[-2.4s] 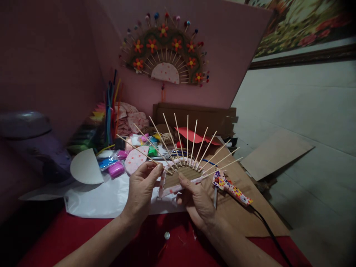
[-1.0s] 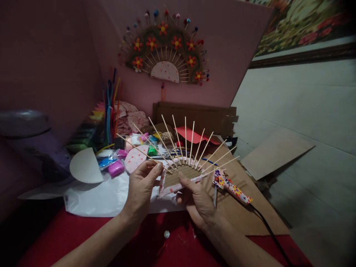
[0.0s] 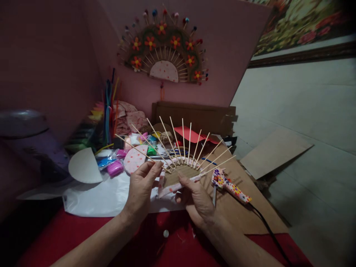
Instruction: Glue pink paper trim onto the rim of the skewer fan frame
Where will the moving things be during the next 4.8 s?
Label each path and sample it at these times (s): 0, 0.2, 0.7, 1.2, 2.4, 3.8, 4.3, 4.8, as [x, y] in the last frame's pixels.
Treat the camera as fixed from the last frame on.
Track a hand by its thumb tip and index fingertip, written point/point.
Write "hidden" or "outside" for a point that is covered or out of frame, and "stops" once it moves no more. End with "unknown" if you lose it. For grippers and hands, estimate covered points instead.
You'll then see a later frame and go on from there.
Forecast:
cardboard fan frame with wooden skewers: [180, 174] [180, 174] [181, 173] [181, 173] [171, 152] [170, 158] [175, 164] [176, 166]
floral patterned hot glue gun: [230, 186] [230, 186] [230, 186] [230, 186] [230, 186] hidden [187, 174] [187, 172]
left hand: [161, 164]/[163, 166] [162, 164]/[164, 166] [162, 163]/[164, 164] [162, 163]/[164, 165] [161, 164]/[163, 166] [165, 167]/[166, 173] [170, 173]/[172, 179] [172, 175]/[171, 180]
right hand: [180, 175]/[181, 177] [180, 176]/[180, 176] [179, 176]/[180, 178] [179, 175]/[179, 177] [176, 177]/[173, 170] unknown

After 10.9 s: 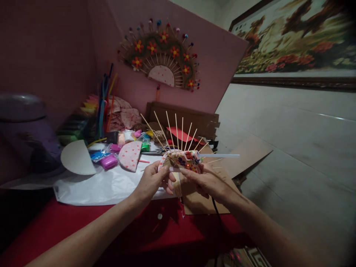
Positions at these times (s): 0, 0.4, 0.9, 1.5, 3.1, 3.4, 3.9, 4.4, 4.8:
cardboard fan frame with wooden skewers: [174, 159] [174, 159] [174, 160] [175, 158] [174, 148] [187, 141] [190, 148] [193, 147] [184, 152]
floral patterned hot glue gun: [188, 161] [188, 160] [190, 159] [194, 157] [225, 183] stops
single wooden skewer: hidden hidden hidden hidden hidden hidden [174, 177] [169, 149] [148, 147]
left hand: [172, 165]/[171, 171] [173, 164]/[171, 171] [172, 165]/[171, 172] [171, 165]/[170, 171] [165, 159]/[168, 162] [163, 160]/[164, 160] [175, 185]/[172, 187] [170, 158]/[172, 154] [150, 145]/[148, 144]

